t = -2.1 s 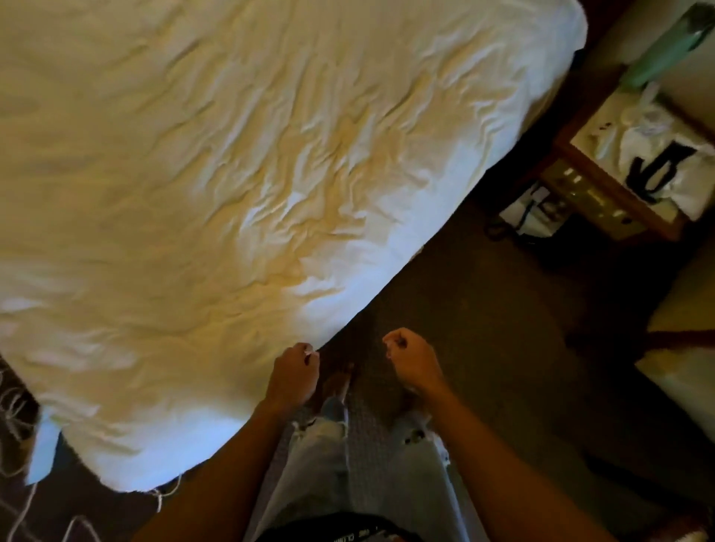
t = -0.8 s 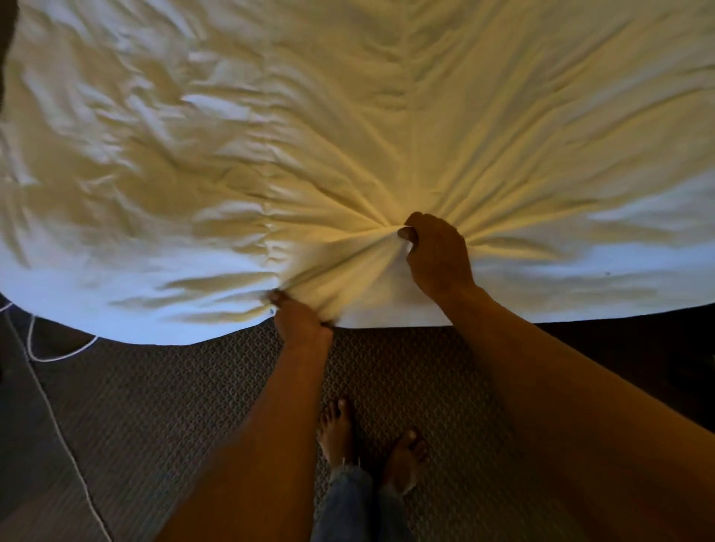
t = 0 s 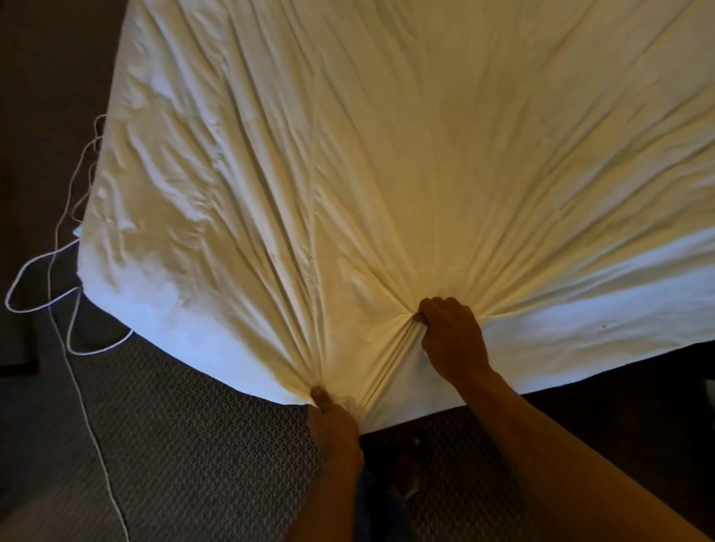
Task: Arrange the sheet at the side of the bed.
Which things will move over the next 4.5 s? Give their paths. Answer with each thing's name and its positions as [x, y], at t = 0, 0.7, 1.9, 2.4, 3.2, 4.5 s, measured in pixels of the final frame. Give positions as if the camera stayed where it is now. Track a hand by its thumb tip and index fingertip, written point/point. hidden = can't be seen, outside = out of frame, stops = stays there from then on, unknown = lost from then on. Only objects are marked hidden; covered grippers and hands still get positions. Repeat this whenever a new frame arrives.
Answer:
white quilted duvet: [391, 190] [286, 141] [133, 132] [275, 123] [482, 154] [714, 102]
left hand: [315, 392]/[319, 403] [102, 272]/[87, 281] [82, 335]/[69, 318] [267, 291]/[275, 260] [430, 297]/[439, 277] [678, 234]/[694, 216]
right hand: [433, 324]/[425, 325] [250, 278]/[257, 264] [172, 314]/[166, 312] [361, 294]/[348, 324] [510, 294]/[494, 306] outside/[696, 270]

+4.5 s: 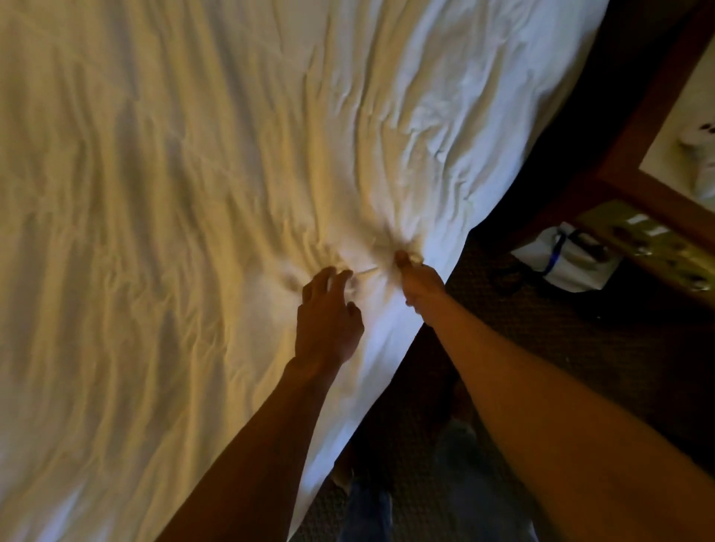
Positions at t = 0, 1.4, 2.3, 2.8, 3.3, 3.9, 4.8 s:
white quilted duvet: [229, 229] [345, 33] outside outside outside outside outside
left hand: [349, 306]/[347, 271] [482, 108]/[481, 80] outside outside outside outside outside
right hand: [395, 240]/[405, 271] [524, 150]/[516, 166] outside outside outside outside outside

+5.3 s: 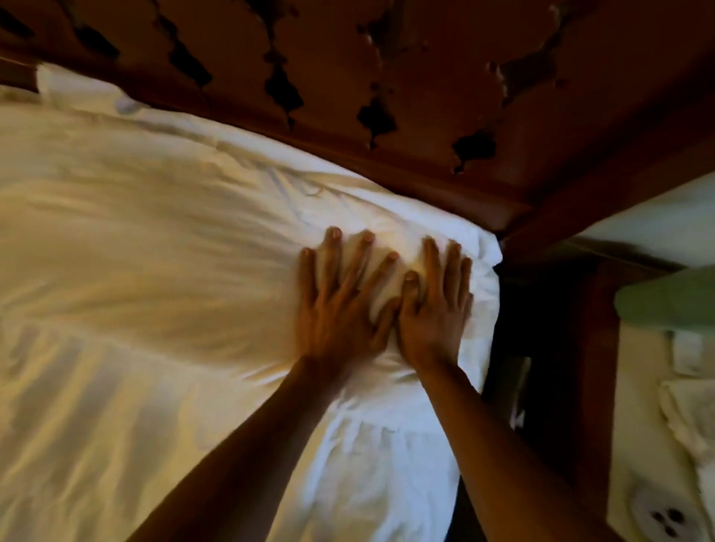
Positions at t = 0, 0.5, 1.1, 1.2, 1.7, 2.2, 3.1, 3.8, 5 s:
white quilted duvet: [207, 302] [229, 352] [175, 491] [161, 534] outside outside outside outside outside
left hand: [391, 303]/[388, 256] [401, 317]/[388, 268] outside outside outside outside outside outside unknown
right hand: [414, 276]/[435, 245] [430, 296]/[449, 263] [421, 527]/[432, 468] outside/[398, 493] outside outside outside outside unknown

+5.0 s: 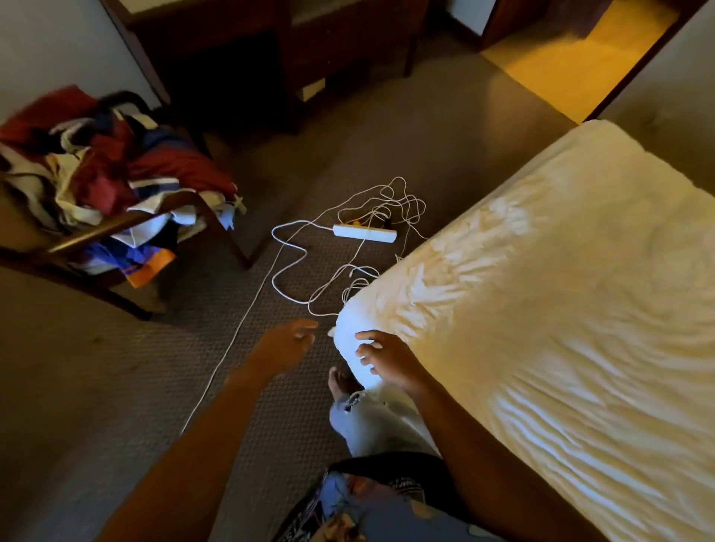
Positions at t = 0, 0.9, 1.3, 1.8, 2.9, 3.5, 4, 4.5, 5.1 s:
white quilted duvet: [570, 307] [570, 307] [570, 307] [570, 307] [570, 307] [570, 307] [652, 152] [651, 145] outside
left hand: [310, 336]/[317, 325] [355, 131]/[361, 134] [360, 94]/[367, 98] [452, 52]/[457, 57] [643, 20]/[644, 28] [644, 75]/[639, 85] [615, 125]/[600, 131] [616, 119]/[610, 127] [677, 76]/[678, 76]
right hand: [361, 352]/[353, 343] [381, 172]/[377, 173] [388, 109]/[387, 111] [468, 80]/[466, 77] [648, 31]/[647, 28] [648, 91]/[644, 96] [605, 116]/[607, 116] [622, 121]/[632, 129] [649, 105]/[648, 107]

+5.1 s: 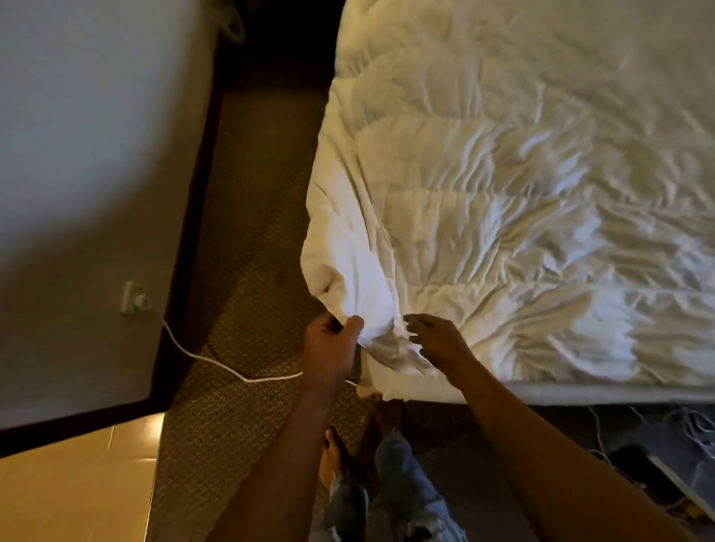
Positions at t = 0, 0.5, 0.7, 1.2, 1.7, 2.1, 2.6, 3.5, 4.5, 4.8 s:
white quilted duvet: [525, 190] outside outside outside outside [712, 276] [711, 272] [674, 274] [684, 270] [710, 263]
left hand: [360, 323]/[364, 322] [575, 326]/[580, 311] [634, 351]/[643, 317] [562, 393]/[581, 344] [592, 371]/[641, 342] [563, 377]/[613, 349] [555, 368]/[595, 348] [587, 335]/[590, 306] [559, 369]/[566, 343] [539, 394]/[542, 376]
right hand: [410, 324]/[400, 323] [601, 273]/[592, 282] [714, 310]/[690, 308] [702, 396]/[690, 399] outside outside outside [628, 325]/[632, 303] [582, 372]/[587, 346] [596, 385]/[583, 379]

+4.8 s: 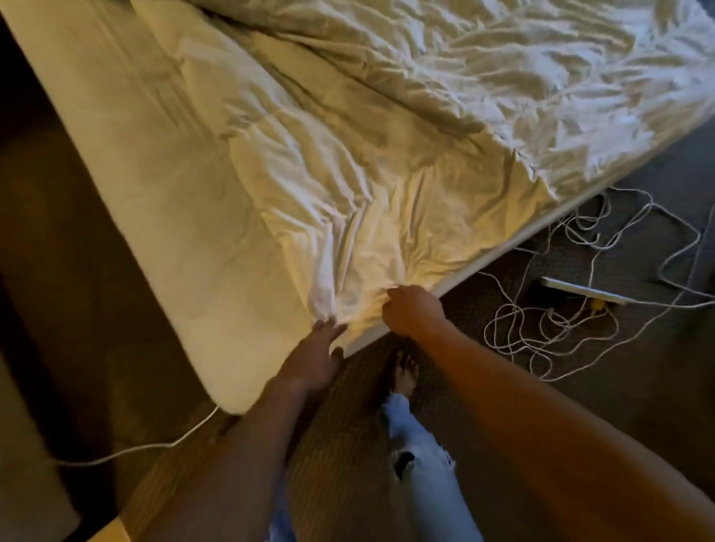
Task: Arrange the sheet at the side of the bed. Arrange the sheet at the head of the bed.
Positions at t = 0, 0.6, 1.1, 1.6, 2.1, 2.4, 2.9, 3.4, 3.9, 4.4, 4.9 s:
white quilted duvet: [425, 123] [357, 4] [357, 4] [357, 4] [357, 4] [357, 4] [357, 4] [357, 4] outside outside outside
left hand: [340, 349]/[346, 324] outside outside outside outside outside outside outside outside outside outside
right hand: [391, 305]/[391, 299] outside outside outside outside outside outside outside outside outside outside

